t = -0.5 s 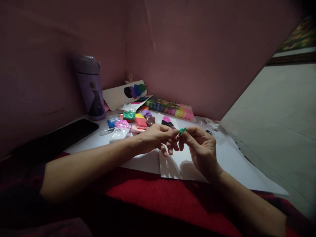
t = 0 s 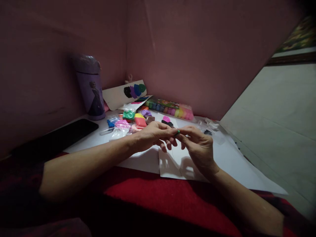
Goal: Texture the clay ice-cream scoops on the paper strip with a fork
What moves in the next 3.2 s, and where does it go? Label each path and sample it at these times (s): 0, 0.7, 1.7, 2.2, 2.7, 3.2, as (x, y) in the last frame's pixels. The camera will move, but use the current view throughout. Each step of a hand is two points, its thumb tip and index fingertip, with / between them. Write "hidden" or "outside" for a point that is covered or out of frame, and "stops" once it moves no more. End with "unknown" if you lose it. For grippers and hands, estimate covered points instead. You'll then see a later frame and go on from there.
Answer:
left hand: (180, 130)/(177, 140) (180, 127)/(173, 136) (178, 131)/(175, 135) (180, 129)/(172, 137) stops
right hand: (178, 134)/(175, 132) (176, 132)/(177, 132) (177, 131)/(175, 131) (174, 135)/(174, 134) (187, 127)/(181, 123) (197, 120)/(188, 121)

